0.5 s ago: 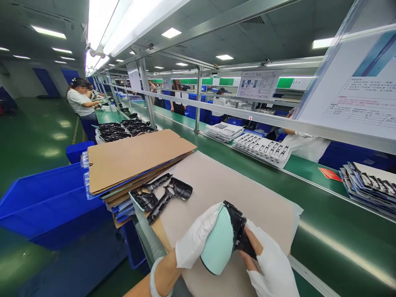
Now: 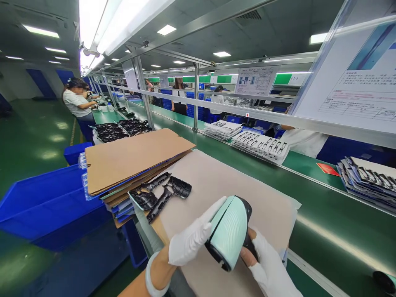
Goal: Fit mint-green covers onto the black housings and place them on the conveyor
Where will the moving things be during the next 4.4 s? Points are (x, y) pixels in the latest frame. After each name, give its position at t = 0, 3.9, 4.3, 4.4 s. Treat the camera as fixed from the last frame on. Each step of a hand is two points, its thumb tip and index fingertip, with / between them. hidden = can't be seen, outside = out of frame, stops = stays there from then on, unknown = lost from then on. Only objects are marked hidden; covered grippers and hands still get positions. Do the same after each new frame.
mint and black hair dryer housing: (230, 232) (257, 259) stops
left hand: (216, 219)/(226, 197) (247, 254)/(233, 206) (254, 261)/(236, 206) (255, 263)/(236, 206)

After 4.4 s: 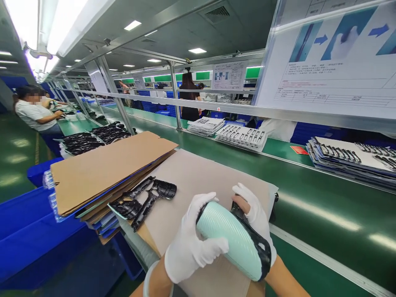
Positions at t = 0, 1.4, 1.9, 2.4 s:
left hand: (227, 243)/(213, 196) (203, 200)/(215, 202) (115, 201)/(117, 198) (123, 203)/(111, 203)

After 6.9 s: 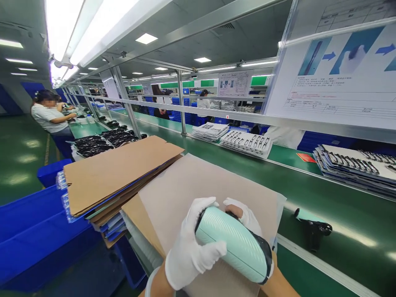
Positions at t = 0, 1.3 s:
left hand: (225, 241)/(213, 201) (209, 212)/(213, 198)
right hand: (231, 210)/(225, 211) (241, 203)/(237, 199)

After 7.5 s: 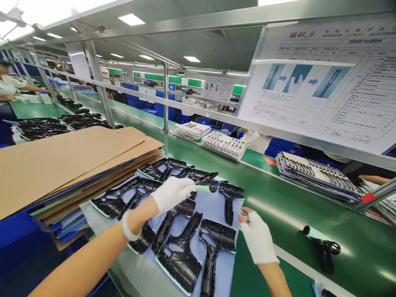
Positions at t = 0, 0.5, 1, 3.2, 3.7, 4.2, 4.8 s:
mint and black housing half: (230, 196) (242, 200) (210, 211) (213, 222) (212, 226) (215, 234) (216, 235)
mint and black housing half: (181, 207) (149, 198) (181, 201) (211, 207) (215, 212) (206, 244) (201, 242)
left hand: (194, 188)/(193, 195) (156, 190)/(151, 175) (181, 197)/(187, 186) (205, 235)/(194, 191) (199, 221)/(196, 195) (211, 245)/(201, 198) (217, 261)/(207, 197)
right hand: (240, 215)/(241, 213) (242, 214)/(245, 202) (219, 224)/(224, 210) (191, 254)/(185, 245) unknown

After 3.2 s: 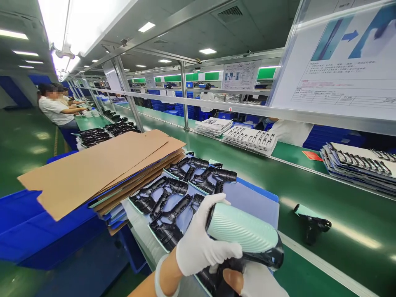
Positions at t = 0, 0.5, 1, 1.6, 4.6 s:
mint and black housing half: (246, 236) (247, 246) (250, 252) (254, 258) hidden
mint and black housing half: (243, 216) (249, 227) (240, 261) (235, 261) hidden
mint and black housing half: (223, 177) (223, 177) (223, 177) (223, 177) (237, 205)
mint and black housing half: (202, 181) (202, 181) (202, 181) (202, 181) (201, 199)
left hand: (240, 255)/(222, 198) (231, 238)/(224, 202) (249, 271)/(230, 207) (257, 290)/(237, 206) (207, 216)/(208, 192)

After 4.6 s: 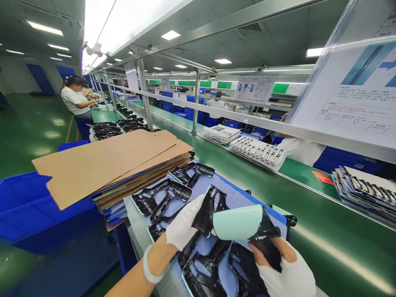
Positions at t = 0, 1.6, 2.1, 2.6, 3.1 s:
mint and black housing half: (246, 224) (248, 240) (248, 246) (249, 258) (253, 264)
mint and black housing half: (208, 211) (244, 227) (250, 229) (259, 240) (252, 275)
left hand: (211, 230)/(214, 203) (226, 248)/(224, 209) (247, 273)/(223, 202) (253, 278)/(227, 205) outside/(233, 211)

